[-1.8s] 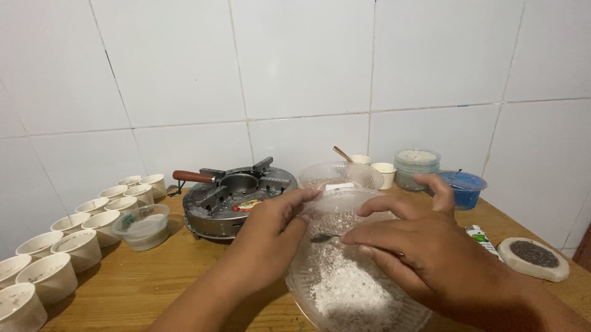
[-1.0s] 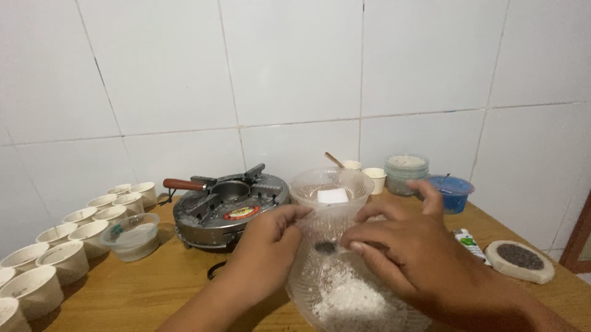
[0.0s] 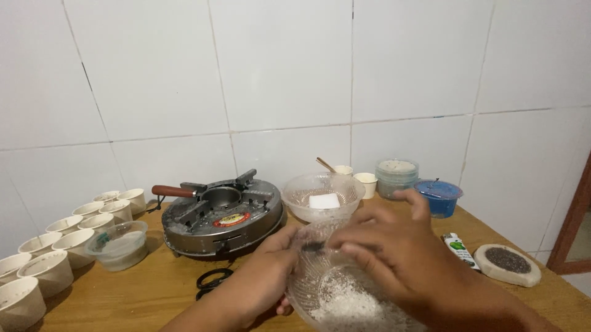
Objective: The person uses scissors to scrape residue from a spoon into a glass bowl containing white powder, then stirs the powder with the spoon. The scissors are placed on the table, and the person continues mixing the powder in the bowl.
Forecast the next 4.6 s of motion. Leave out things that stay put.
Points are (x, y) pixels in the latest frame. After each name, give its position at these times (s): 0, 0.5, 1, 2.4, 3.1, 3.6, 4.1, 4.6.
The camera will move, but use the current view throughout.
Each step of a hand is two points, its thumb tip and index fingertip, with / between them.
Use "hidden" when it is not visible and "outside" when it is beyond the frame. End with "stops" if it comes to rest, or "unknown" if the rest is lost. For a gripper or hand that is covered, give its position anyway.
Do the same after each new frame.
small metal spoon: (332, 246) (344, 251) (350, 263) (352, 260) (347, 252) (353, 235) (353, 251) (357, 258)
left hand: (308, 240)/(326, 238) (301, 252)/(320, 256) (300, 265)/(326, 238) (296, 279)/(326, 227) (296, 280)/(322, 242) (298, 288)/(326, 227) (299, 289)/(327, 229) (298, 290)/(327, 233)
right hand: (349, 246)/(327, 251) (353, 241)/(339, 259) (345, 247)/(346, 275) (349, 243)/(354, 277) (346, 246)/(344, 263) (356, 234)/(339, 241) (352, 241)/(362, 274) (350, 248)/(373, 279)

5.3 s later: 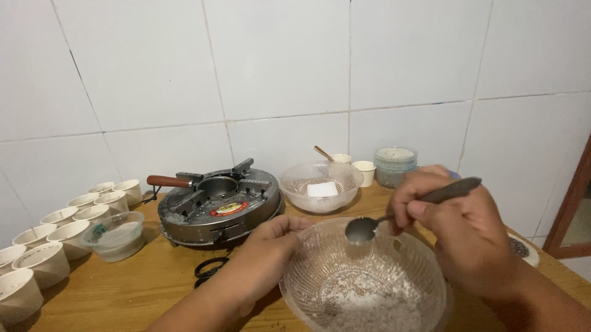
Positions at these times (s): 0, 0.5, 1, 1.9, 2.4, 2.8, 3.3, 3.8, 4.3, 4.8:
small metal spoon: (409, 207) (357, 225) (358, 249) (353, 232) (353, 225) (361, 249) (360, 240) (361, 238) (358, 235) (356, 232)
left hand: (301, 252)/(317, 233) (312, 234)/(327, 246) (302, 243)/(319, 254) (304, 239)/(319, 254) (304, 241)/(324, 255) (310, 239)/(324, 255) (311, 241)/(328, 254) (312, 243)/(332, 255) (313, 253)/(335, 257) (312, 254)/(335, 256)
right hand: (414, 205)/(404, 228) (357, 224)/(352, 232) (360, 233)/(368, 269) (357, 225)/(352, 249) (356, 220)/(354, 242) (355, 237)/(376, 261) (354, 233)/(371, 261) (357, 231)/(371, 260) (352, 232)/(351, 257) (353, 232)/(351, 247)

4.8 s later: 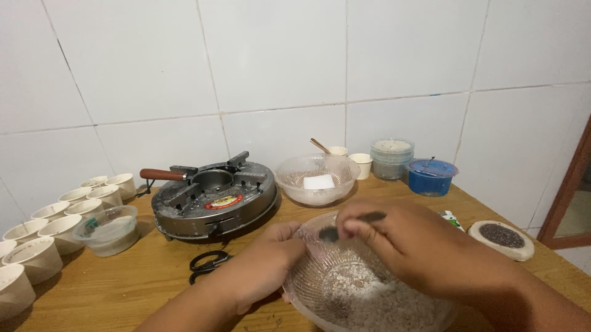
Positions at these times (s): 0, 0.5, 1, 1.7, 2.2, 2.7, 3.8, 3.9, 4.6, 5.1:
ribbed clear bowl with white powder: (365, 277) (364, 277) (363, 277) (339, 245) stops
small metal spoon: (350, 225) (350, 229) (365, 216) (348, 239) (342, 256) (335, 269) (335, 264) (341, 260) (341, 263) (337, 269)
left hand: (306, 248)/(329, 250) (306, 252)/(326, 249) (313, 234)/(326, 228) (277, 227)/(294, 192) (278, 225)/(298, 188) (279, 226)/(298, 190) stops
right hand: (347, 225)/(344, 240) (347, 228)/(339, 243) (361, 216)/(338, 229) (347, 237)/(342, 248) (340, 262)/(324, 261) (331, 283)/(316, 277) (336, 275)/(314, 265) (336, 269)/(318, 262) (343, 265)/(322, 265) (330, 281)/(316, 275)

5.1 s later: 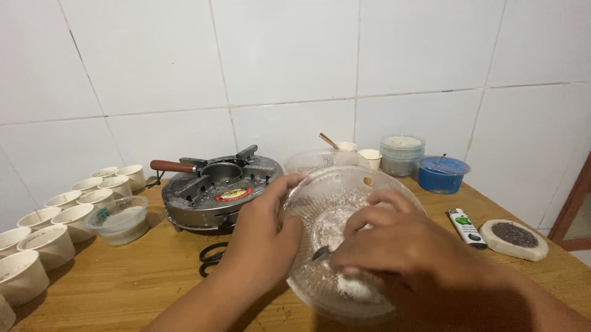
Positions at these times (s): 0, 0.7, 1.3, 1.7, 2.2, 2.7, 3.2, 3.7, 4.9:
ribbed clear bowl with white powder: (351, 241) (349, 241) (350, 240) (349, 240) (349, 242) (353, 245) (368, 262) stops
small metal spoon: (349, 260) (358, 262) (367, 264) (365, 275) (371, 255) (384, 191) (384, 191) (368, 212) (359, 221)
left hand: (289, 219)/(310, 185) (290, 219)/(311, 184) (288, 219)/(308, 181) (287, 218)/(307, 180) (289, 218)/(309, 182) (285, 238)/(303, 215) (307, 205)/(296, 233) (308, 257)/(306, 202) (315, 250)/(334, 216)
right hand: (341, 272)/(327, 266) (349, 273)/(335, 268) (350, 275)/(347, 284) (349, 287)/(350, 299) (356, 263)/(349, 271) (386, 180)/(374, 183) (386, 179)/(369, 190) (378, 198)/(358, 212) (366, 213)/(353, 233)

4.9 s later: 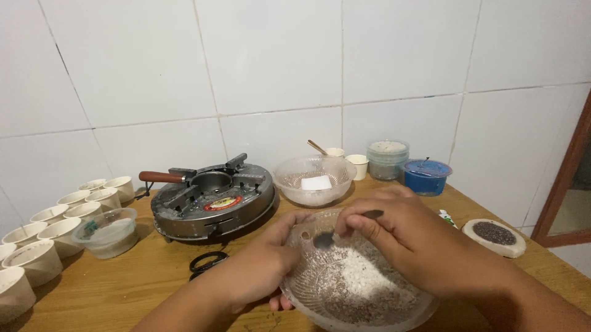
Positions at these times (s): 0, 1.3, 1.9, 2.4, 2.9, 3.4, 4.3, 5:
small metal spoon: (345, 228) (347, 241) (346, 241) (352, 243) (347, 224) (342, 232) (347, 235) (354, 238)
left hand: (304, 258)/(323, 222) (295, 260)/(323, 226) (295, 253)/(323, 238) (302, 265)/(319, 221) (303, 236)/(314, 236) (292, 250)/(316, 240) stops
right hand: (351, 220)/(340, 240) (344, 236)/(347, 264) (345, 236)/(342, 260) (346, 239)/(352, 268) (351, 217)/(340, 227) (347, 229)/(341, 246) (347, 229)/(352, 256) (357, 227)/(361, 262)

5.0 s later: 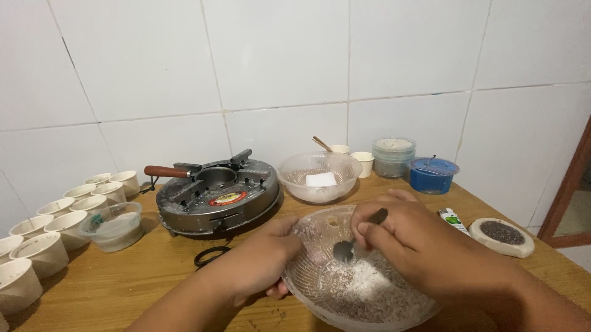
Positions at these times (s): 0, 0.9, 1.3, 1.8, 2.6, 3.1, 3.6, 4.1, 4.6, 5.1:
small metal spoon: (359, 234) (355, 238) (350, 227) (356, 238) (354, 239) (350, 230) (356, 243) (354, 232) (362, 205) (351, 230)
left hand: (298, 247)/(321, 238) (299, 246)/(317, 241) (303, 245)/(322, 242) (300, 248)/(320, 242) (301, 245)/(323, 241) (298, 247)/(322, 239) (301, 249)/(324, 240) (299, 248)/(321, 244) (299, 213)/(311, 225) (289, 258)/(313, 241)
right hand: (362, 224)/(365, 259) (356, 226)/(360, 262) (354, 224)/(343, 245) (354, 229)/(362, 261) (353, 230)/(363, 263) (352, 228)/(336, 244) (357, 240)/(358, 272) (355, 229)/(348, 257) (368, 201)/(356, 202) (363, 217)/(351, 240)

